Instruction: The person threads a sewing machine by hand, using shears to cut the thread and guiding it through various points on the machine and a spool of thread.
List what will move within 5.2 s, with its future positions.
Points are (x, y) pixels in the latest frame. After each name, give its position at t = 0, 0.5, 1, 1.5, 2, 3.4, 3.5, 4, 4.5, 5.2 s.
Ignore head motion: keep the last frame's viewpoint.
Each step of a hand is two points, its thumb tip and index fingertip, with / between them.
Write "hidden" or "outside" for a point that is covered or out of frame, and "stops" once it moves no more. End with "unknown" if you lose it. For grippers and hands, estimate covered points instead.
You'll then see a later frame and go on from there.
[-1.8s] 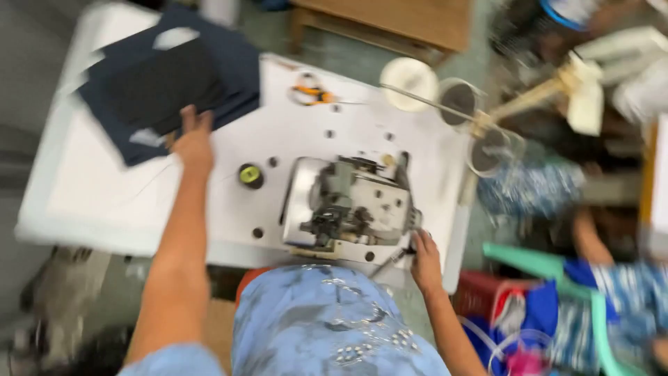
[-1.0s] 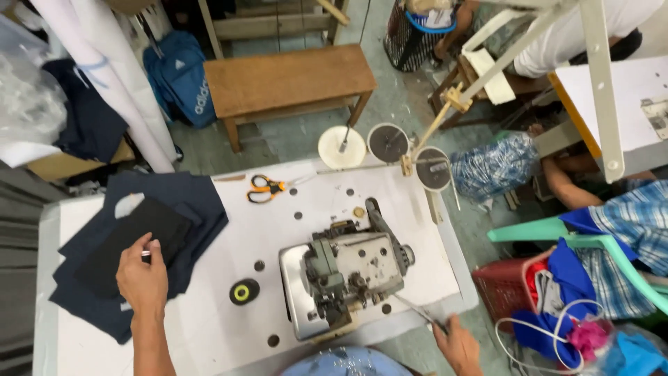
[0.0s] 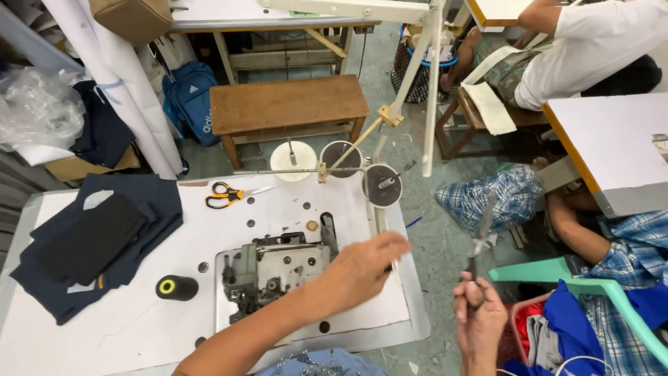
black-handled metal shears: (477, 249) (439, 246) (414, 231) (403, 212) (428, 227) (325, 188) (327, 193) (373, 274) (373, 271) (363, 263)
small black thread spool: (268, 210) (371, 197) (390, 153) (383, 165) (376, 177) (151, 201) (173, 167) (159, 172) (141, 241) (158, 282)
small black thread spool: hidden hidden hidden hidden hidden hidden hidden (175, 176) (178, 229) (194, 254)
left hand: (376, 262)/(409, 250) (380, 196)/(390, 181) (397, 155)/(408, 135) (388, 164)/(397, 143) (384, 178)/(393, 157) (171, 188)/(173, 183) (196, 157)/(196, 151) (173, 154)/(181, 150) (144, 223)/(175, 192) (161, 274)/(174, 221)
right hand: (470, 285)/(473, 282) (455, 268)/(442, 270) (447, 243)/(422, 251) (428, 224)/(409, 234) (447, 245)/(432, 251) (325, 217)/(335, 206) (326, 223)/(338, 212) (371, 301)/(382, 292) (371, 298)/(380, 281) (202, 266)/(208, 244)

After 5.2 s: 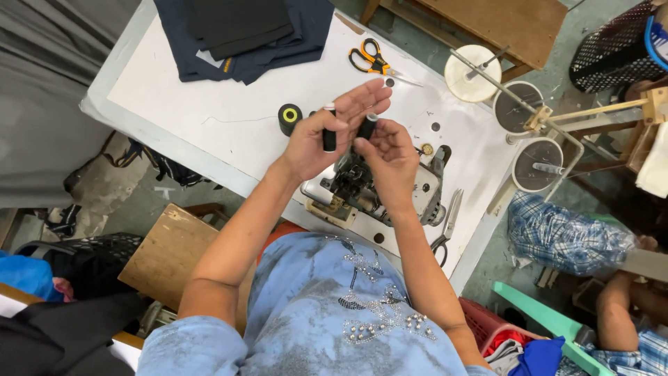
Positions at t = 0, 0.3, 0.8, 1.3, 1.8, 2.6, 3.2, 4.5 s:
small black thread spool: (329, 133) (263, 109) (258, 84) (337, 108) (402, 142) (555, 253) (607, 246) (520, 248)
small black thread spool: (366, 127) (377, 133) (374, 138) (387, 157) (434, 179) (555, 276) (618, 274) (529, 270)
left hand: (339, 128)/(378, 81) (282, 107)/(319, 56) (289, 94)/(285, 66) (351, 121)/(371, 99) (409, 156)/(427, 101) (500, 234)/(508, 234) (469, 249)/(480, 253) (530, 266)/(550, 234)
right hand: (358, 141)/(375, 123) (372, 143)/(374, 128) (366, 149)/(369, 131) (376, 165)/(387, 147) (421, 174)/(429, 170) (571, 263)/(563, 252) (625, 257)/(627, 257) (516, 256)/(508, 239)

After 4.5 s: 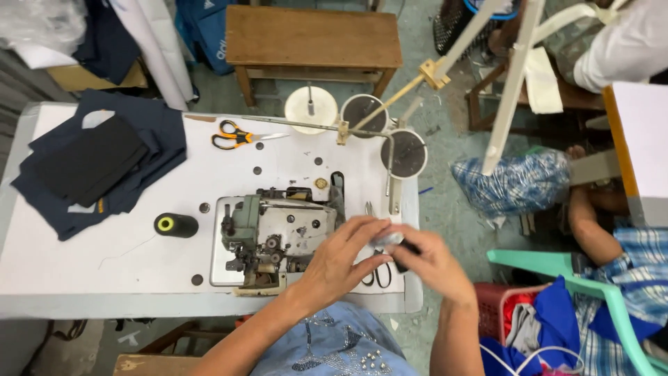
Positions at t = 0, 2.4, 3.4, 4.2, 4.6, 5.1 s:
small black thread spool: (388, 240) (367, 225) (457, 170) (448, 138) (434, 145) (429, 148)
small black thread spool: (405, 256) hidden (488, 178) (482, 150) (460, 151) (480, 190)
left hand: (388, 257)/(387, 221) (316, 265)/(321, 261) (362, 211)/(366, 211) (445, 209)/(449, 212) (434, 193)/(433, 197) (456, 167)/(451, 176)
right hand: (388, 249)/(376, 237) (371, 213)/(379, 208) (474, 168)/(475, 159) (462, 141)/(465, 131) (446, 143)/(444, 131) (460, 182)/(460, 163)

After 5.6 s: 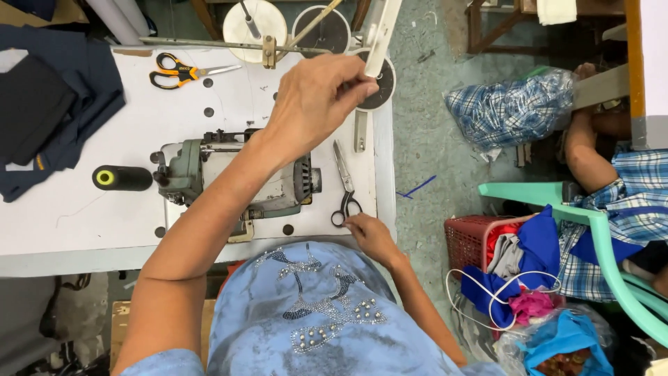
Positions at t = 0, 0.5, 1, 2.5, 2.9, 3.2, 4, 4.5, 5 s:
small black thread spool: (409, 125) (404, 135) (415, 146) hidden hidden hidden hidden hidden (368, 151)
left hand: (375, 85)/(349, 95) (361, 116)/(356, 118) (328, 126)/(324, 128) (328, 129)/(328, 117) (293, 121)/(318, 124) (313, 137)/(318, 127) (282, 143)/(294, 139) (275, 144)/(287, 144) (291, 150)/(290, 152)
right hand: (355, 219)/(345, 217) (373, 119)/(377, 113) (387, 132)/(394, 115) (347, 141)/(337, 146) (328, 115)/(322, 122) (325, 115)/(324, 121) (373, 80)/(364, 85) (370, 71)/(369, 77) (328, 126)/(317, 101)

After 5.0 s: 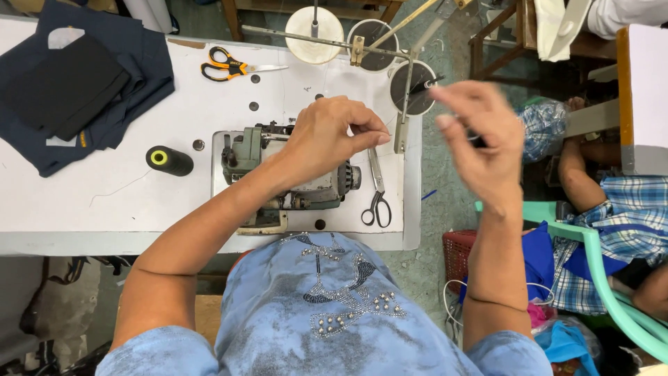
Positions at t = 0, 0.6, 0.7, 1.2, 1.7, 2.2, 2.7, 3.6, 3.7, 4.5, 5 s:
small black thread spool: (476, 139) (436, 142) (433, 142) (437, 145) (431, 148) (428, 146) (421, 158) (424, 155) (423, 155) (443, 159) (486, 186)
left hand: (387, 138)/(384, 140) (378, 133)/(377, 133) (374, 134)/(372, 132) (379, 126)/(379, 127) (382, 124)/(389, 125) (387, 137)/(389, 136) (384, 138)/(381, 137) (387, 135)/(390, 135) (385, 135)/(388, 136) (381, 158)/(379, 158) (467, 215)/(452, 146)
right hand: (438, 116)/(433, 94) (394, 136)/(397, 130) (393, 137)/(396, 129) (397, 134)/(400, 127) (395, 127)/(397, 124) (395, 139)/(397, 140) (394, 135)/(392, 135) (396, 137)/(396, 138) (393, 136)/(394, 136) (425, 141)/(433, 129) (533, 164)/(494, 148)

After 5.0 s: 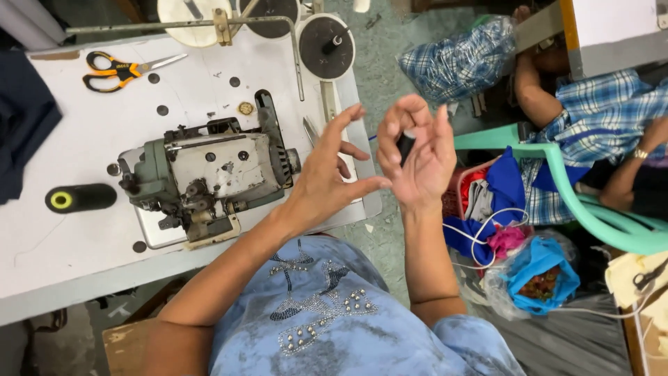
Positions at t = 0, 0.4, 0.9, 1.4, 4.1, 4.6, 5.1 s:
black-handled metal shears: (311, 131) (311, 131) (311, 131) (311, 131) (225, 65) (200, 56) (225, 73)
small black thread spool: (404, 147) (419, 245) (215, 199) outside hidden outside hidden
left hand: (388, 184)/(358, 111) (280, 298)/(301, 285) outside outside unknown
right hand: (446, 111)/(402, 103) (402, 245)/(377, 233) (95, 289)/(89, 292) outside (261, 101)/(257, 106) (241, 85)/(239, 89) (252, 111)/(255, 110)

